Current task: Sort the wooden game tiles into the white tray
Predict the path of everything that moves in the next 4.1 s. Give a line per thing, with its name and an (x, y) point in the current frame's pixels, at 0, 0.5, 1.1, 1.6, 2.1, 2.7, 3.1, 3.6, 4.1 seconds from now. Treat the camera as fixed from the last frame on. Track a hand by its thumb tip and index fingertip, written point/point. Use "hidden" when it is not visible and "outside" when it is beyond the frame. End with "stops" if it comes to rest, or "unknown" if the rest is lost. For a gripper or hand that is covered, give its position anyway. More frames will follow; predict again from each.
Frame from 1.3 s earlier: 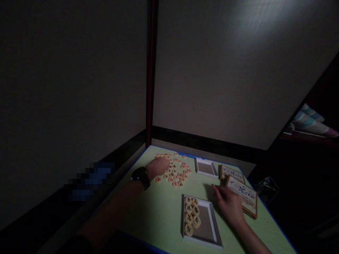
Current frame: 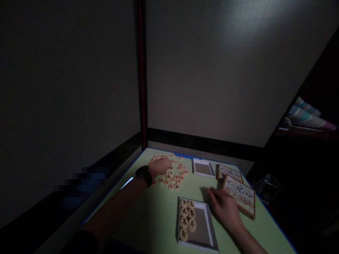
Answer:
round wooden tile with black character: hidden (195, 172) (193, 174) (194, 179) (193, 178) (200, 182) (203, 227) (201, 229) (199, 231)
left hand: (165, 170)/(169, 171) (193, 174)/(200, 171) (191, 177)/(194, 171) (197, 188)/(198, 178) (195, 181)/(195, 177) (193, 175)/(190, 179) (189, 186)/(183, 190) stops
right hand: (209, 191)/(207, 194) (197, 170)/(194, 167) (201, 174)/(201, 175) (196, 177)/(194, 177) (195, 183)/(190, 176) (200, 188)/(198, 179) (206, 242)/(201, 230) (204, 244)/(199, 234) (204, 243)/(199, 234)

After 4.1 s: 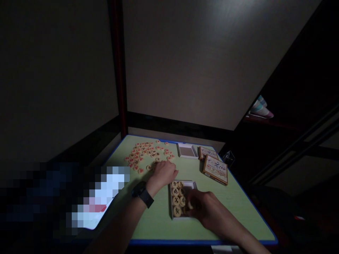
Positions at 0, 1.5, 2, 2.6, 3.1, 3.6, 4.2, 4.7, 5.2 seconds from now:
round wooden tile with black character: (190, 205) hidden hidden (184, 212) stops
left hand: (176, 171)/(172, 173) (198, 185)/(194, 187) (199, 188)/(196, 187) (175, 168)/(177, 166) (181, 170)/(179, 173) (182, 171)/(180, 173) (195, 190)/(191, 189) (195, 189)/(193, 190) (165, 156)/(166, 157)
right hand: (193, 213)/(189, 207) (172, 160)/(169, 157) (154, 164)/(154, 165) (183, 173)/(180, 173) (189, 216)/(187, 216) (186, 216)/(183, 219) (179, 164)/(175, 163) (174, 163)/(170, 162) (176, 164)/(171, 163)

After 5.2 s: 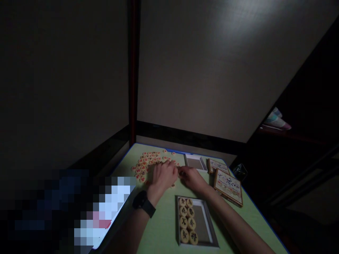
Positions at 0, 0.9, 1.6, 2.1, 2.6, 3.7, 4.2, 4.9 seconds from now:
left hand: (173, 168)/(173, 169) (152, 176)/(158, 174) (163, 167)/(163, 168) (164, 169)/(167, 171) (162, 166)/(167, 167) (186, 189)/(185, 189) (187, 197)/(187, 193) (188, 195)/(185, 193)
right hand: (183, 177)/(178, 175) (183, 178)/(177, 175) (184, 180)/(178, 175) (182, 178)/(177, 174) (181, 178)/(177, 174) (169, 154)/(164, 154) (154, 154)/(151, 154) (151, 159)/(149, 160)

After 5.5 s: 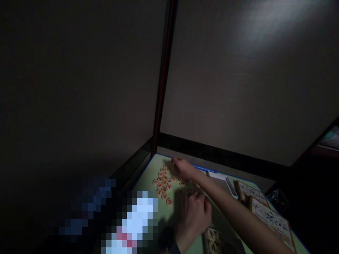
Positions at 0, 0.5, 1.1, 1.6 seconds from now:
round wooden game tile: (173, 163) (212, 197) (213, 205) (216, 204)
left hand: (204, 203)/(206, 201) (213, 194)/(211, 190) (214, 195)/(211, 202) (215, 202)/(216, 200)
right hand: (176, 171)/(172, 164) (215, 202)/(212, 192) (215, 210)/(211, 200) (217, 211)/(216, 199)

